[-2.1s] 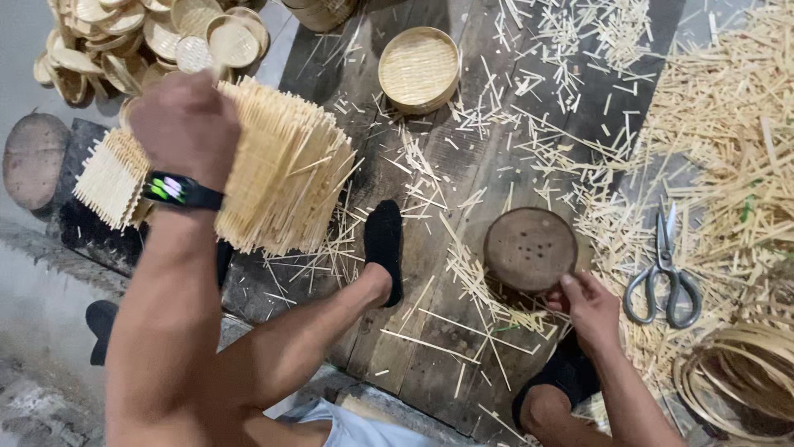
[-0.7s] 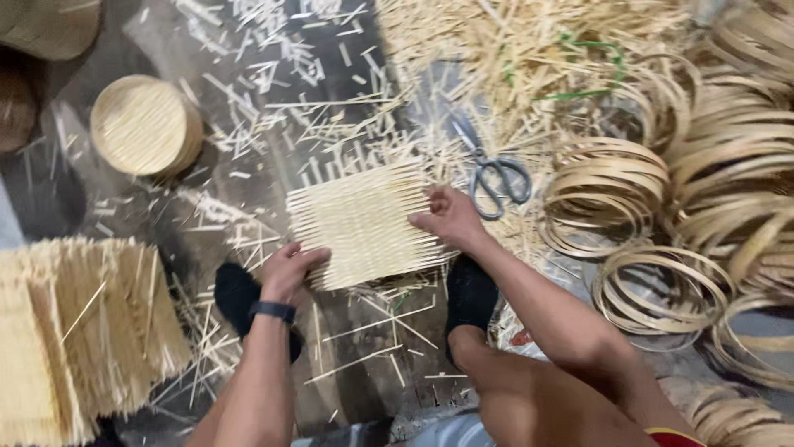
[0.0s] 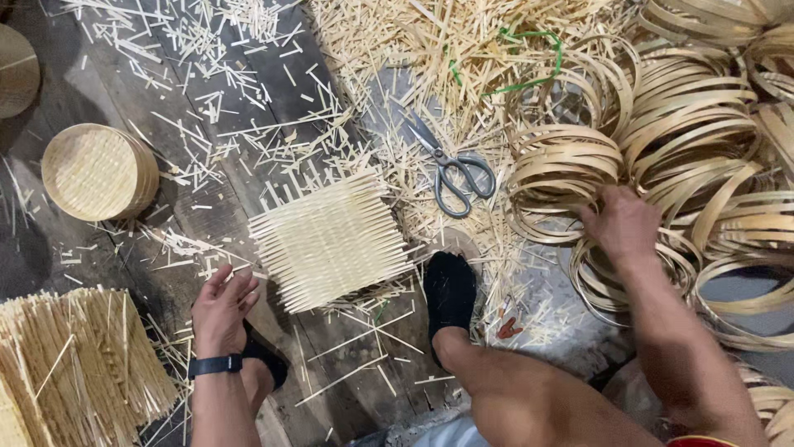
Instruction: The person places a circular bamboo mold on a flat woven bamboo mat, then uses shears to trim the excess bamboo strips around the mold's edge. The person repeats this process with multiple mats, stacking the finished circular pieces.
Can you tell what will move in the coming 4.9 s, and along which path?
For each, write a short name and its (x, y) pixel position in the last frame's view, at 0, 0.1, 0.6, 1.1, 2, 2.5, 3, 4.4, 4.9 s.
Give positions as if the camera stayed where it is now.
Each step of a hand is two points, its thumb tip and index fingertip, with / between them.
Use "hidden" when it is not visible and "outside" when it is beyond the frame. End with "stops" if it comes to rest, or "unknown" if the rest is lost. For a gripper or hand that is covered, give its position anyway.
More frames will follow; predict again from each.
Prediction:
thin bamboo hoop: hidden (555, 214) (425, 209) (321, 275) (285, 275) (284, 289) (314, 243) (321, 238) (328, 233)
left hand: (243, 276)/(230, 268) (244, 271)/(228, 263) (369, 232)/(379, 214) (312, 264)/(327, 266) (163, 261)/(199, 255) (200, 256)/(203, 286) (269, 255)/(265, 250) (282, 250)/(275, 248) (302, 197)/(299, 185)
right hand: (576, 207)/(597, 195) (585, 195)/(592, 190) (473, 187)/(489, 177) (342, 277)/(340, 265) (331, 200)/(334, 225) (303, 206)/(331, 229) (350, 224)/(354, 213) (353, 221)/(357, 214) (338, 271)/(346, 264)

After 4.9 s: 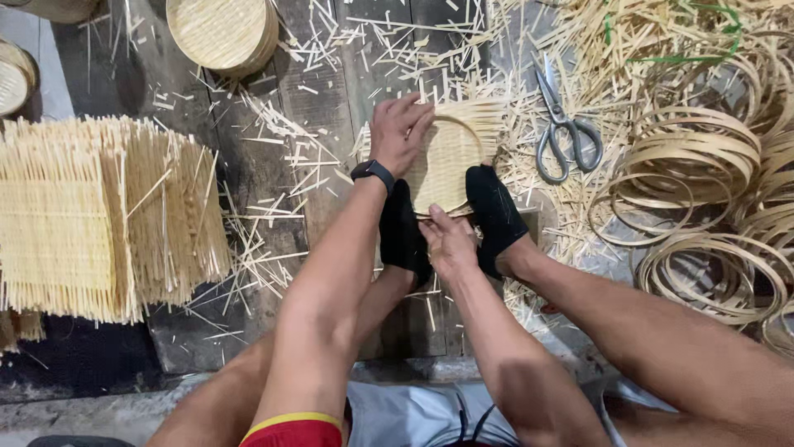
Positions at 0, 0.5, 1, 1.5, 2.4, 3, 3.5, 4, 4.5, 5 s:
metal shears: (560, 123) (560, 123) (560, 123) (560, 123) (552, 141) (519, 165) (501, 153) (505, 150) (516, 149) (507, 148)
left hand: (429, 119)/(430, 106) (421, 111)/(424, 113) (416, 108)/(416, 115) (430, 132)/(418, 111) (462, 191)/(440, 140) (471, 189)/(418, 138) (459, 202)/(455, 134) (465, 191)/(442, 142) (449, 206)/(457, 149) (464, 188)/(419, 135)
right hand: (433, 208)/(439, 204) (428, 212)/(428, 227) (442, 112)/(452, 104) (474, 81)/(464, 90) (552, 176)/(569, 162) (522, 185)/(550, 162) (527, 161)/(542, 155) (526, 160)/(541, 149) (529, 161)/(545, 149) (516, 166)/(536, 143)

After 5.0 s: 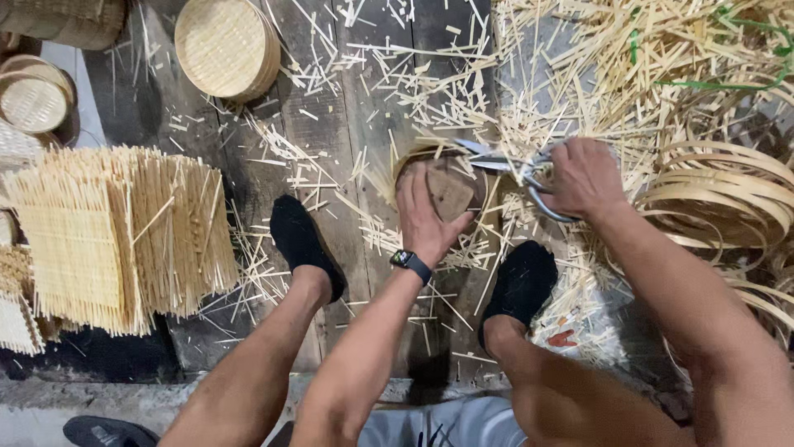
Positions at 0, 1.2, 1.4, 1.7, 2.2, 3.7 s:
round dark wooden mold: (442, 189) (451, 191) (452, 195) (452, 201) (458, 207) (461, 206)
metal shears: (524, 168) (524, 169) (518, 169) (522, 169) (578, 134) (581, 144)
left hand: (468, 213)/(420, 159) (446, 228)/(455, 161) (440, 226)/(469, 168) (434, 222)/(480, 181) (459, 220)/(441, 179) (422, 218)/(421, 215)
right hand: (534, 187)/(560, 161) (539, 190)/(562, 162) (533, 182)/(556, 170) (533, 187)/(566, 166) (571, 157)/(588, 153) (503, 227)/(503, 228)

